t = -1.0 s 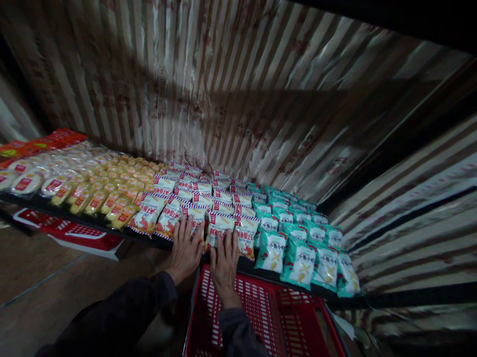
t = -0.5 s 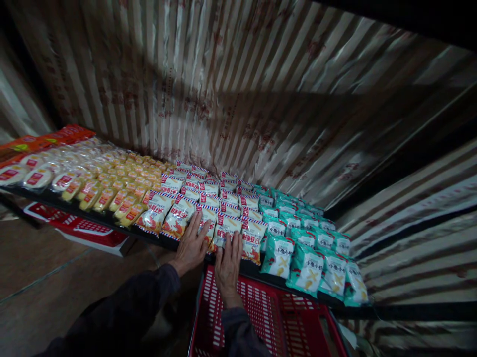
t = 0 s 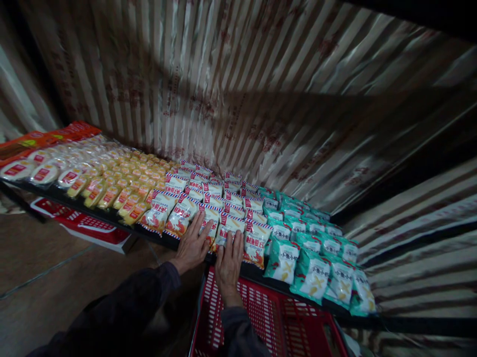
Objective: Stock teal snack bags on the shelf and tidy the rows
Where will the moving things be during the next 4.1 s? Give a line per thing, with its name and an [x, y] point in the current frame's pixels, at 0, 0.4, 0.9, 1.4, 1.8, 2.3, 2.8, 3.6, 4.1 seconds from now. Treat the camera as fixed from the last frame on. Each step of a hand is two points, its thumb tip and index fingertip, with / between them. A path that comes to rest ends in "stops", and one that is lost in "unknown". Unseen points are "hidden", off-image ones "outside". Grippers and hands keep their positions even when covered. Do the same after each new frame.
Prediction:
left hand: [206, 239]/[213, 221] [208, 240]/[213, 222] [201, 241]/[205, 222] [179, 224]/[179, 209] [179, 224]/[178, 208] [199, 237]/[206, 221] [204, 238]/[207, 221] [212, 243]/[217, 226] [226, 257]/[235, 242]
right hand: [222, 248]/[231, 233] [221, 248]/[231, 234] [214, 248]/[225, 234] [203, 240]/[212, 226] [204, 237]/[211, 223] [215, 241]/[226, 228] [220, 241]/[229, 228] [229, 249]/[235, 233] [242, 247]/[249, 232]

